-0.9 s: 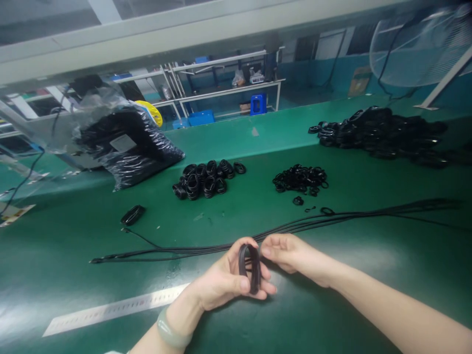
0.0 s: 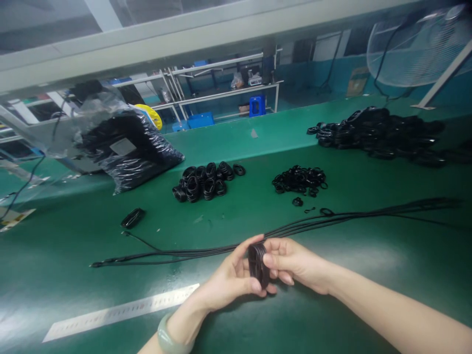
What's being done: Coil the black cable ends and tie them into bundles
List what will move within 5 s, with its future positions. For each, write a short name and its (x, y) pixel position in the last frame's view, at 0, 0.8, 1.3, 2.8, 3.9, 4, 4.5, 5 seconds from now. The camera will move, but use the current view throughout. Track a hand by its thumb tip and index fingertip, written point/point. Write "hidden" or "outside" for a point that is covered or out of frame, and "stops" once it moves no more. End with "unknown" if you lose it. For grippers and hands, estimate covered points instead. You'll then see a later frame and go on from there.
coiled black cable: (258, 265) (256, 259) (263, 266) (256, 263) (237, 258) (229, 247) (195, 177) (183, 186)
left hand: (265, 288)/(262, 236) (270, 280)/(256, 245) (275, 292)/(268, 256) (266, 284)/(260, 245) (239, 235)/(246, 236) (239, 228)/(239, 223) (211, 181)/(206, 172) (222, 251)/(229, 243)
right hand: (262, 257)/(266, 262) (260, 252)/(269, 264) (266, 253)/(248, 244) (260, 269)/(266, 276) (261, 242)/(267, 249) (260, 243)/(266, 249) (263, 236)/(264, 241) (266, 231)/(265, 237)

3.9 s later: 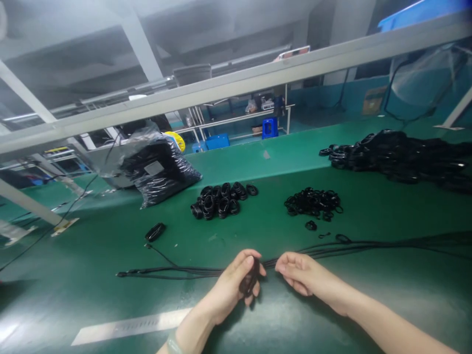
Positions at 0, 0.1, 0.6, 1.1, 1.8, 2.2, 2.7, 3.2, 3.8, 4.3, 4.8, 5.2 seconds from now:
coiled black cable: (250, 276) (243, 266) (214, 196) (202, 207) stops
black cable with plugs: hidden hidden hidden (255, 261) (285, 232) (274, 231) (323, 274) (296, 240) (314, 291) (306, 288) outside outside
left hand: (252, 255)/(259, 256) (252, 248)/(252, 242) (227, 199)/(223, 191) (235, 270)/(242, 262) (195, 269)/(193, 283) (168, 256)/(170, 263) (225, 281)/(220, 294) (256, 303)/(259, 321) outside outside (244, 323)/(248, 278) outside
right hand: (273, 264)/(280, 272) (273, 265)/(280, 273) (276, 257)/(277, 263) (279, 253)/(278, 259) (404, 184)/(395, 173) (429, 217)/(457, 230) outside outside/(468, 215) (275, 284)/(259, 285) (278, 292)/(261, 283) outside outside

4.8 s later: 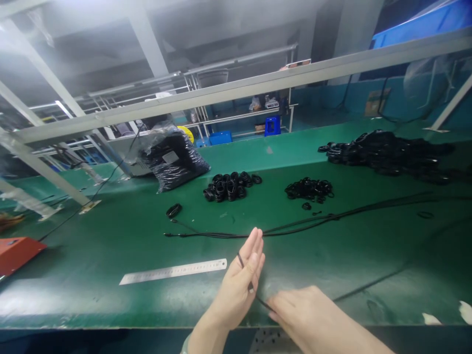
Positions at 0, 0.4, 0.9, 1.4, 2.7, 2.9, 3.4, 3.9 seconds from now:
black cable with plugs: (262, 301) (262, 294) (251, 283) (260, 290) (249, 286) (254, 298) (258, 313) (248, 285)
left hand: (256, 252)/(258, 230) (271, 276)/(297, 280) (257, 254)/(278, 246) (270, 274)/(283, 264) (267, 301)/(267, 254) (273, 324)/(276, 266) (272, 297)/(301, 321) (258, 270)/(266, 253)
right hand: (275, 309)/(281, 325) (272, 263)/(274, 274) (265, 270)/(258, 279) (273, 302)/(281, 314) (271, 337)/(279, 349) (276, 328)/(288, 347) (269, 273)/(271, 287) (281, 334)/(264, 312)

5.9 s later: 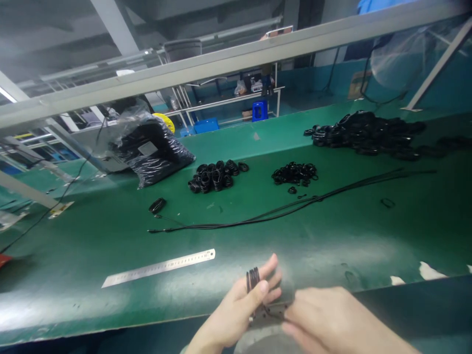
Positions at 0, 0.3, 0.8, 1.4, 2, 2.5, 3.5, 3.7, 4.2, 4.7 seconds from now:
black cable with plugs: (254, 288) (252, 300) (250, 297) (253, 297) (260, 291) (266, 287) (253, 231) stops
left hand: (265, 282)/(273, 260) (266, 292)/(287, 320) (262, 289)/(282, 290) (280, 303)/(289, 315) unknown

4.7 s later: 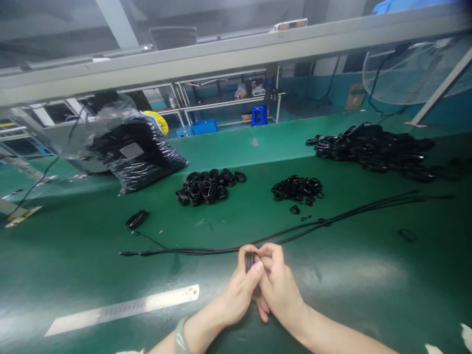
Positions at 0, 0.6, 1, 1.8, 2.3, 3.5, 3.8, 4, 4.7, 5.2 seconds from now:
black cable with plugs: (251, 268) (254, 275) (251, 272) (246, 265) (239, 257) (248, 260) (258, 274) (246, 261) (250, 273) (264, 264)
small black elastic band: hidden hidden hidden (318, 194) (252, 254) (265, 263) (257, 285) (256, 261) (251, 273) (264, 264)
left hand: (260, 261)/(261, 259) (269, 288)/(259, 254) (262, 290)/(266, 282) (260, 273)/(252, 275) (258, 255)/(255, 257) (260, 267)/(262, 262) (263, 290)/(259, 242) (266, 274)/(262, 240) (245, 257)/(262, 279) (257, 272)/(271, 260)
right hand: (257, 258)/(259, 256) (264, 265)/(246, 249) (260, 266)/(246, 251) (312, 199)/(307, 196) (253, 251)/(262, 259) (267, 278)/(257, 264) (258, 289)/(257, 268) (259, 261)/(263, 258) (255, 260)/(249, 253) (258, 252)/(255, 248)

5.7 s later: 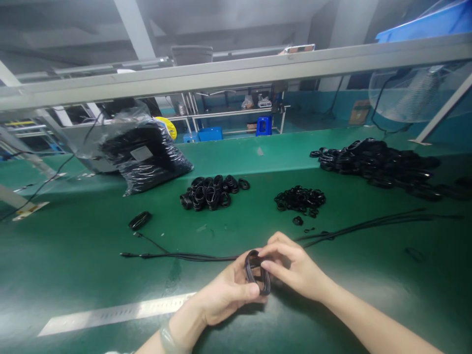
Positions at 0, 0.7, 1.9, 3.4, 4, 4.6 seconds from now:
black cable with plugs: (257, 273) (256, 272) (254, 264) (251, 282) (258, 261) (260, 264)
left hand: (261, 293)/(265, 257) (270, 295)/(261, 257) (269, 278)/(254, 239) (250, 296)/(258, 257) (266, 282)/(256, 236) (272, 283)/(264, 256)
right hand: (265, 262)/(261, 258) (265, 278)/(273, 289) (259, 253)/(259, 264) (261, 265)/(262, 278) (263, 254)/(267, 268) (254, 260)/(267, 275)

